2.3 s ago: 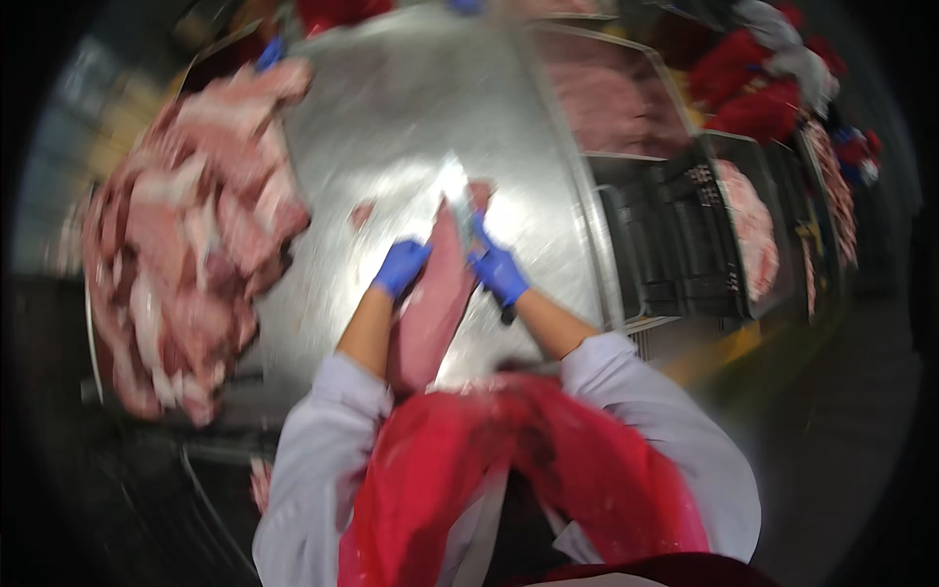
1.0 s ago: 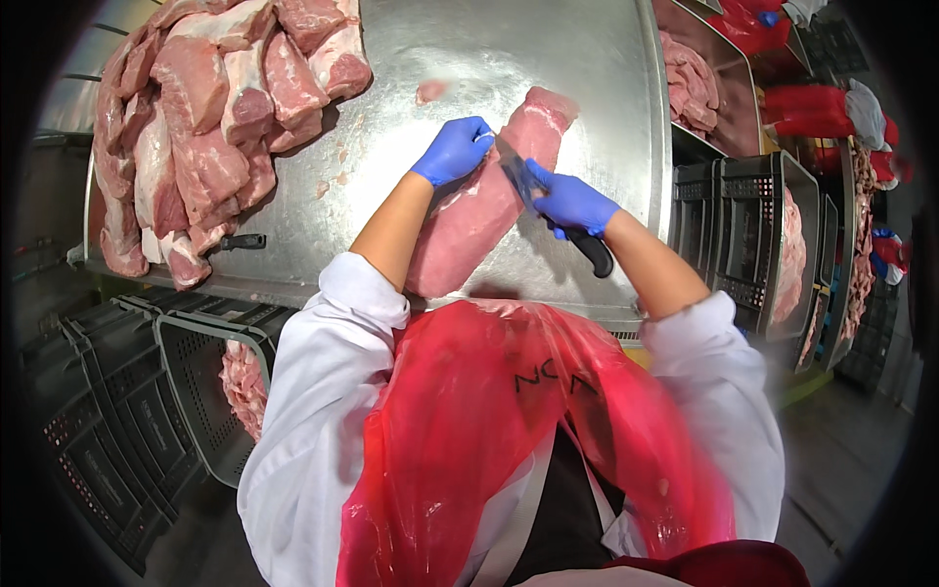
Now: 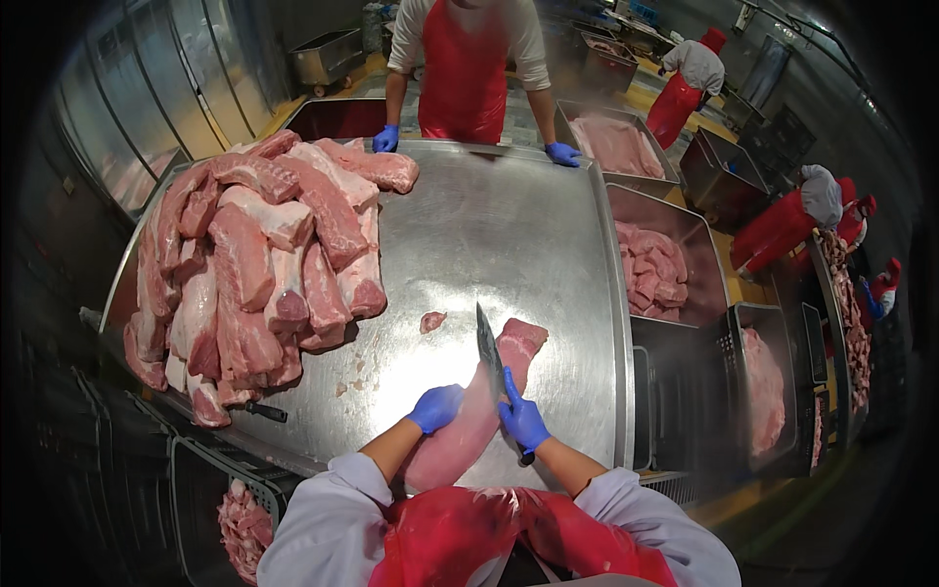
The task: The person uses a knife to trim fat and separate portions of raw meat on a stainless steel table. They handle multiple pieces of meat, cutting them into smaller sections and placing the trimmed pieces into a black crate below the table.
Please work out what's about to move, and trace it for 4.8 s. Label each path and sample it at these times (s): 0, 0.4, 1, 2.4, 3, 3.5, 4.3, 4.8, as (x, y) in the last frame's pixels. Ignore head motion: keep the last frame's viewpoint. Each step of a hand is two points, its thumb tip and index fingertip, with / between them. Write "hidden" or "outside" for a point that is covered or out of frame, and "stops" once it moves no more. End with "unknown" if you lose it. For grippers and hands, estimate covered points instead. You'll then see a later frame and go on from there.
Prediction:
large black-handled knife: (494, 374) (501, 359) (518, 354) (529, 418) (541, 455) (535, 416) (528, 466) (559, 446)
long lean pork loin: (472, 411) (487, 404) (509, 402) (499, 389) (489, 398) (503, 403) stops
small strip of fat trimming: hidden hidden hidden (489, 393) (470, 412) (483, 425) stops
left hand: (461, 399)/(458, 399) (466, 395)/(463, 396) (475, 390)/(474, 389) (489, 382)/(487, 389) (467, 357)/(475, 368) (480, 424)/(476, 421) (490, 414)/(489, 424) (476, 427)/(473, 417)
right hand: (501, 406)/(509, 373) (506, 387)/(513, 349) (525, 378)/(530, 347) (541, 430)/(523, 399) (559, 466)/(542, 434) (540, 433)/(541, 394) (535, 473)/(524, 438) (562, 462)/(563, 423)

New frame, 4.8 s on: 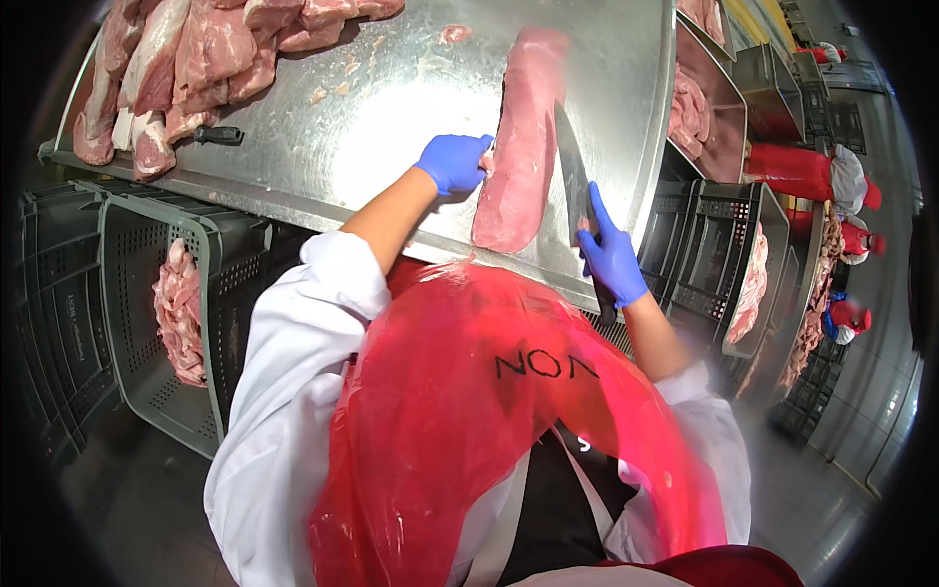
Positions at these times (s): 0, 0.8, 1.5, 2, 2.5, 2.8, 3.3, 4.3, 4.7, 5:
large black-handled knife: (578, 208) (484, 193) (544, 108) (492, 81) (477, 103) (477, 132) (548, 230) (624, 238) (614, 271) (601, 188)
long lean pork loin: (524, 139) (554, 135) (554, 135) (505, 100) (470, 75) (477, 81) (522, 93) hidden hidden hidden
cut half of lean pork loin: hidden hidden hidden hidden hidden hidden (523, 76) (711, 59) hidden hidden
small meat scrap: (455, 35) (455, 35) (455, 35) (455, 35) (455, 35) (455, 35) (455, 35) (433, 61) (425, 72) (308, 125)
small strip of fat trimming: (486, 161) (455, 150) hidden hidden hidden hidden hidden hidden hidden hidden
left hand: (479, 161)/(476, 150) (430, 168)/(451, 162) (281, 185)/(246, 155) (427, 146)/(423, 95) (423, 145)/(417, 98) (420, 139)/(417, 92) (440, 86)/(446, 83) (677, 27)/(674, 22) (425, 94)/(434, 86) (303, 142)/(307, 130)
right hand: (578, 230)/(589, 184) (507, 210)/(504, 176) (539, 136)/(540, 126) (510, 105)/(514, 98) (484, 126)/(489, 123) (483, 147)/(491, 147) (551, 256)/(555, 253) (620, 276)/(621, 273) (610, 280)/(611, 271) (600, 220)/(601, 221)

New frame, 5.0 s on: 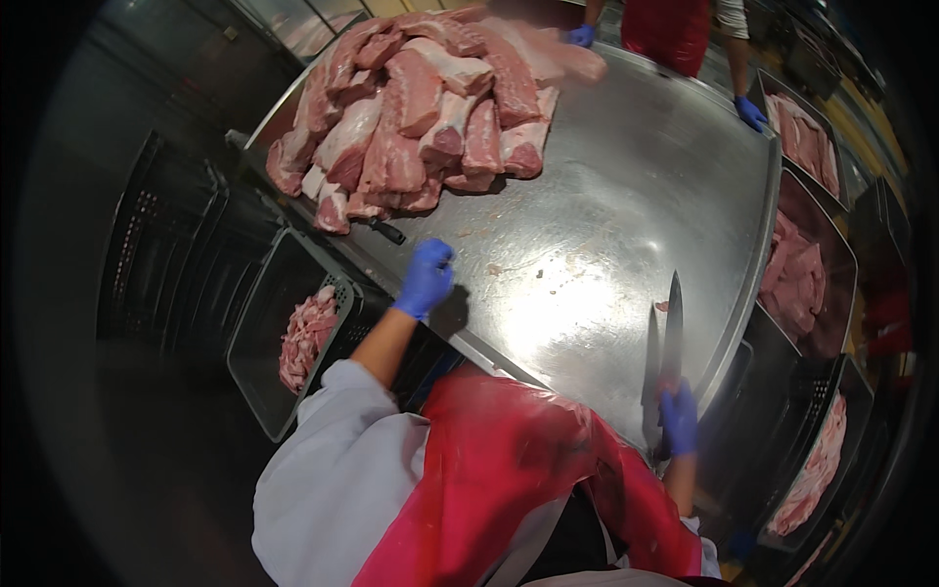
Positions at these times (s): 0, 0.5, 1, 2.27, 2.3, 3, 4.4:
large black-handled knife: (672, 360) (625, 329) (653, 374) (652, 397) (654, 397) (669, 410) (631, 253)
fat-capped pork loin: (414, 90) (414, 90) (399, 76) (442, 197) (444, 207) (475, 256) (573, 257)
left hand: (439, 266)/(443, 258) (326, 236)/(320, 226) (434, 88)/(432, 82) (458, 249)/(455, 234) (460, 264)/(455, 248) (491, 235)/(472, 211) (611, 235)/(622, 197)
right hand: (663, 389)/(666, 390) (623, 354)/(625, 355) (648, 385)/(649, 389) (639, 422)/(642, 424) (639, 424)/(642, 426) (658, 432)/(660, 429) (626, 262)/(645, 239)

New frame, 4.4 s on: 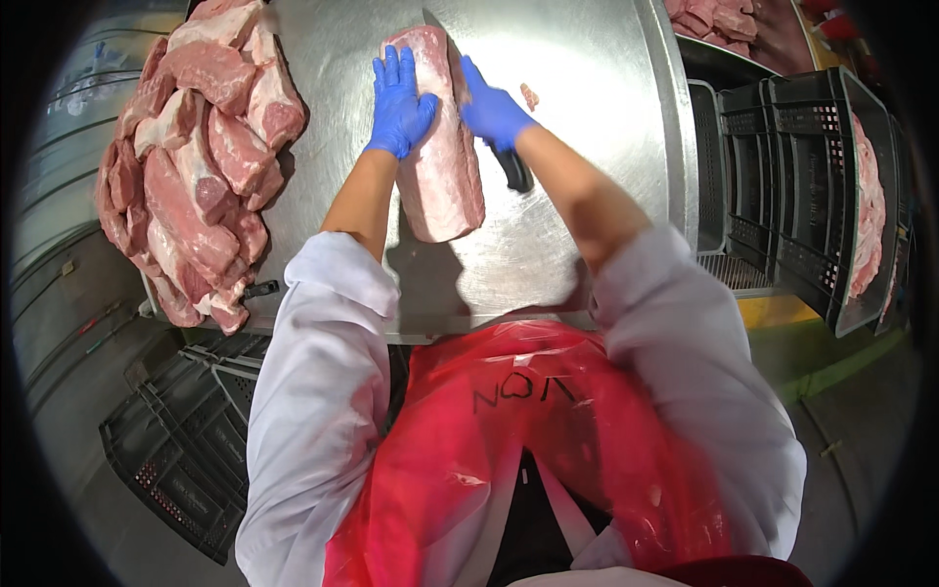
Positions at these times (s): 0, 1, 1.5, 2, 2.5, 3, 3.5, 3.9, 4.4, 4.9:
large black-handled knife: (469, 95) (501, 281) (655, 317) (659, 246) (436, 93) (479, 270) (481, 328) (615, 241) (553, 199) (529, 172)
fat-capped pork loin: (433, 135) (438, 129) (428, 119) (470, 170) (466, 194) (447, 182) (412, 335) (407, 331) (407, 331) (410, 257)
long strip of trimmed meat: hidden hidden hidden hidden (412, 109) (342, 347) (294, 440) (297, 443) hidden hidden
left hand: (433, 93)/(408, 48) (448, 159)/(424, 112) (412, 132)/(405, 104) (458, 129)/(434, 118) (423, 115)/(416, 108) (299, 312)/(287, 304) (212, 537)/(177, 506) (246, 452)/(234, 455) (448, 223)/(432, 201) (434, 153)/(434, 157)
right hand: (471, 111)/(475, 64) (517, 305)/(517, 255) (647, 347)/(676, 304) (657, 274)/(678, 226) (457, 115)/(431, 70) (513, 276)/(463, 247) (513, 326)/(460, 308) (611, 253)/(589, 189) (561, 217)/(561, 155) (539, 195)/(526, 140)

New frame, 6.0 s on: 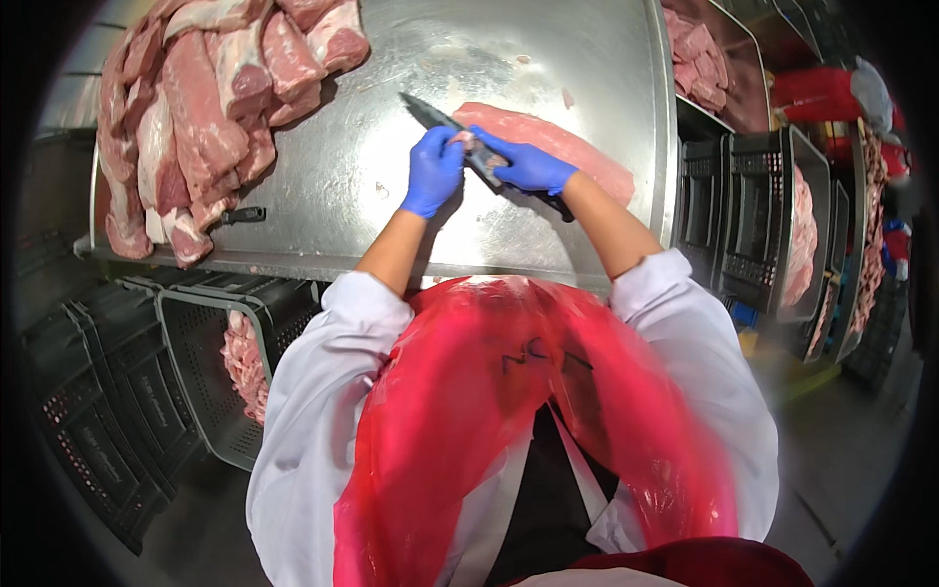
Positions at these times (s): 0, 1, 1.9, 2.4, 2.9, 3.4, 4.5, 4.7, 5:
large black-handled knife: (477, 151) (589, 177) (659, 268) (654, 262) (653, 268) (642, 239) (575, 160) (575, 160) (563, 165)
fat-capped pork loin: (546, 151) (632, 198) (647, 198) (587, 160) (647, 202) (627, 197) (638, 202) (644, 203) (619, 197)
left hand: (460, 139)/(460, 142) (480, 204)/(463, 152) (519, 190)/(508, 177) (558, 120)/(553, 104) (534, 124)/(525, 124) (551, 151)/(543, 142) (530, 158)/(514, 145) (533, 161)/(521, 148) (522, 149)/(512, 149)
right hand: (499, 176)/(481, 134) (594, 215)/(600, 168) (653, 276)/(670, 240) (649, 274)/(667, 236) (649, 286)/(667, 249) (639, 247)/(651, 209) (577, 185)/(591, 143) (571, 182)/(585, 143) (564, 192)/(574, 153)

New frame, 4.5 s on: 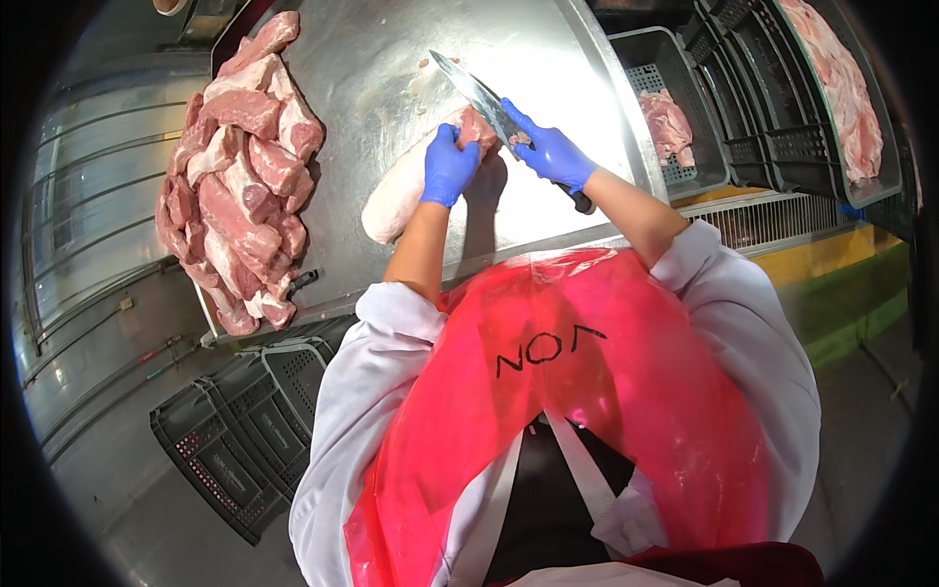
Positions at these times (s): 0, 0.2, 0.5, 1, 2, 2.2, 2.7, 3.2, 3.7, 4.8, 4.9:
large black-handled knife: (503, 125) (513, 122) (502, 134) (513, 163) (596, 156) (558, 156) (473, 161) (492, 203) (446, 141) (415, 205) (420, 210)
fat-capped pork loin: (424, 173) (426, 173) (421, 178) (423, 177) (440, 184) (432, 196) (427, 185) (412, 178) (392, 181) (363, 181) (364, 185)
left hand: (474, 143)/(459, 138) (478, 144)/(466, 138) (469, 137)/(463, 141) (456, 131)/(451, 137) (442, 179)/(429, 171) (509, 212)/(493, 192) (454, 175)/(447, 172) (428, 142)/(426, 138) (450, 113)/(440, 111) (416, 102)/(409, 100) (419, 106)/(411, 104)
right hand: (518, 147)/(511, 99) (518, 145)/(516, 100) (518, 158)/(507, 117) (529, 178)/(504, 139) (609, 172)/(588, 130) outside (494, 179)/(476, 138) (484, 204)/(467, 161) (463, 179)/(464, 165) (420, 217)/(411, 175) (423, 227)/(413, 184)

